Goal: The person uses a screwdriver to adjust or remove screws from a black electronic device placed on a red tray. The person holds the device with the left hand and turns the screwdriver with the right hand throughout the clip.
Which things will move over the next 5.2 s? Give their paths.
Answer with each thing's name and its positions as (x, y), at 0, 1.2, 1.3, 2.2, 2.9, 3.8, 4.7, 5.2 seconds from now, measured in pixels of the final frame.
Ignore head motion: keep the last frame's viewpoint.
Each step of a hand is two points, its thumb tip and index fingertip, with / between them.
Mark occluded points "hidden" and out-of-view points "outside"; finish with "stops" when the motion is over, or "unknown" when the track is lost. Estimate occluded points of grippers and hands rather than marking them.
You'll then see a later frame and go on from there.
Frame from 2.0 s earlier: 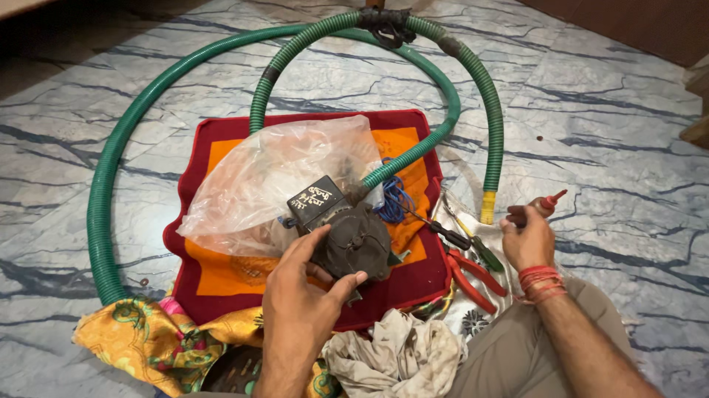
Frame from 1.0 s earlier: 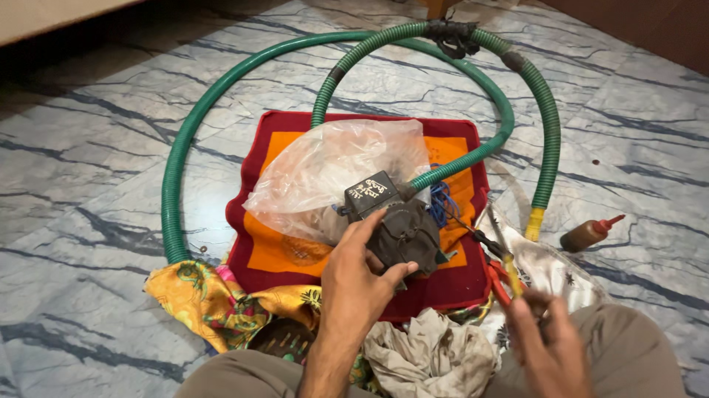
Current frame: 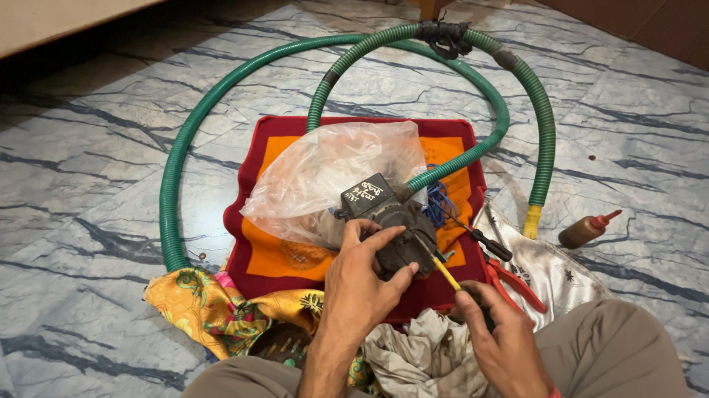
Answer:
right hand: (462, 296)/(459, 288) (453, 302)/(454, 294) (445, 299)/(463, 290) (455, 297)/(456, 290) (459, 295)/(459, 289) (462, 288)/(456, 287) (458, 290)/(450, 290) (455, 295)/(463, 284)

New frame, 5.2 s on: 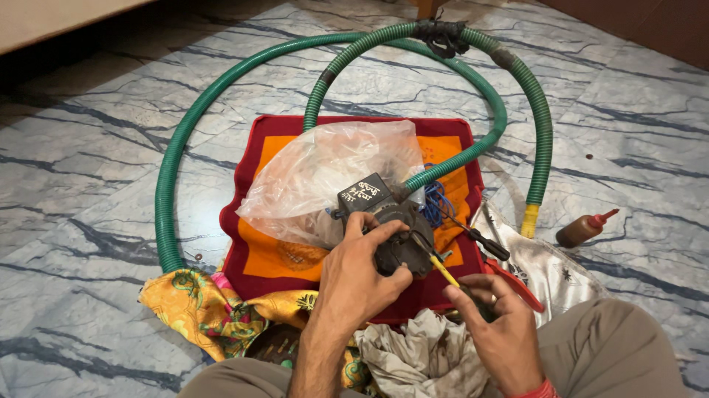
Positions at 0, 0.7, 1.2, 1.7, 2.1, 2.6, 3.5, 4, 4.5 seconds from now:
right hand: (452, 294)/(460, 282) (462, 290)/(461, 281) (461, 292)/(467, 281) (449, 299)/(457, 285) (455, 300)/(465, 289) (454, 299)/(464, 287) (455, 297)/(454, 286) (468, 287)/(445, 305) (450, 299)/(457, 293)

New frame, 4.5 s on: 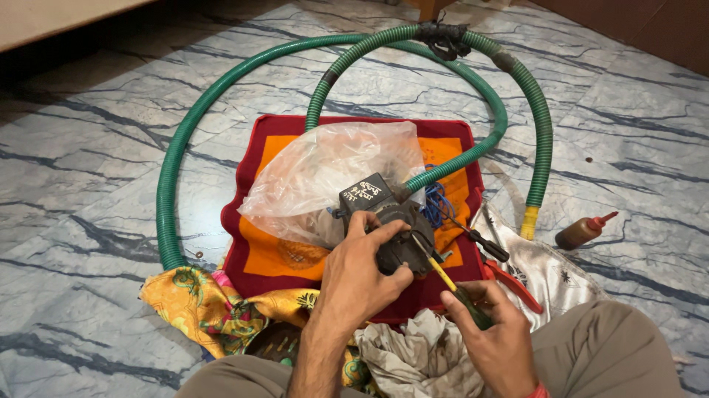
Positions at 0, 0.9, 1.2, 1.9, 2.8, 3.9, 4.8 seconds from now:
screwdriver with green handle and yellow shaft: (449, 282) (444, 285) (453, 288) (448, 286) (440, 289) stops
right hand: (450, 299)/(457, 294) (445, 304)/(448, 292) (456, 305)/(459, 297) (447, 299)/(455, 287) (438, 307)/(452, 293) (440, 303)/(451, 291) (452, 294)/(434, 306)

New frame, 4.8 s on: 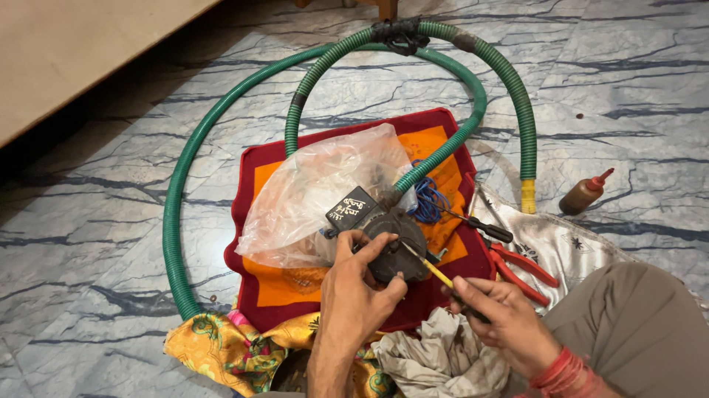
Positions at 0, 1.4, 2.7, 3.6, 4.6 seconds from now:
right hand: (464, 283)/(450, 299) (458, 289)/(444, 295) (458, 292)/(453, 287) (466, 279)/(447, 303) (450, 291)/(450, 286)

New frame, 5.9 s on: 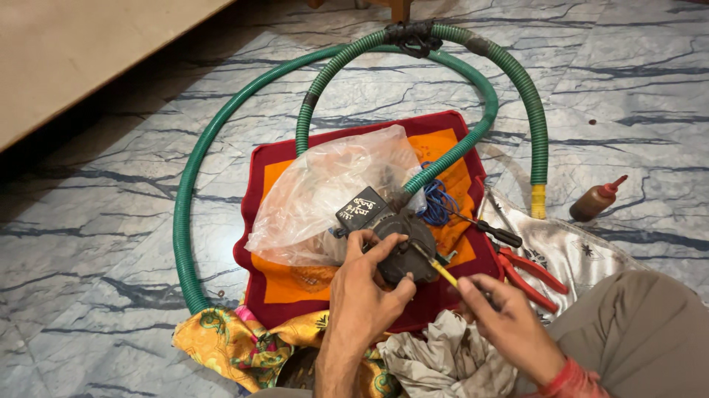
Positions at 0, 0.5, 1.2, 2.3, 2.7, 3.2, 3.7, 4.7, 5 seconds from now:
right hand: (463, 285)/(454, 297) (459, 299)/(467, 283) (452, 300)/(460, 283) (452, 298)/(461, 282) (454, 298)/(462, 282) (452, 298)/(462, 282) (451, 298)/(461, 283) (453, 296)/(460, 272) (459, 300)/(470, 280)

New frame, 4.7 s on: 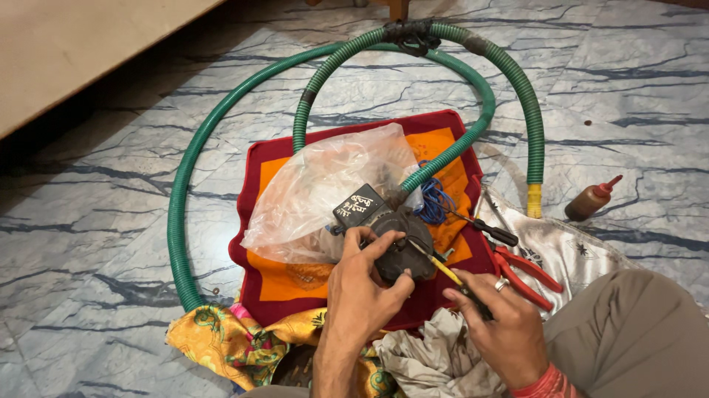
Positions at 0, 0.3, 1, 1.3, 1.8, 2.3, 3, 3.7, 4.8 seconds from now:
screwdriver with green handle and yellow shaft: (452, 276) (455, 280) (453, 280) (455, 278) (432, 243) (430, 244) (430, 244) (432, 246) (439, 246)
left hand: (405, 277)/(398, 238) (414, 275)/(398, 232) (416, 269)/(396, 225) (425, 279)/(390, 222) (416, 274)/(388, 220) (409, 270)/(387, 217) (414, 275)/(392, 226) (407, 250)/(397, 236) (411, 245)/(401, 237)
right hand: (450, 293)/(458, 269) (457, 298)/(467, 278) (457, 300)/(466, 278) (458, 297)/(469, 277) (426, 256)/(437, 236) (429, 255)/(434, 243) (429, 255)/(433, 247) (429, 258)/(433, 249) (434, 263)/(442, 253)

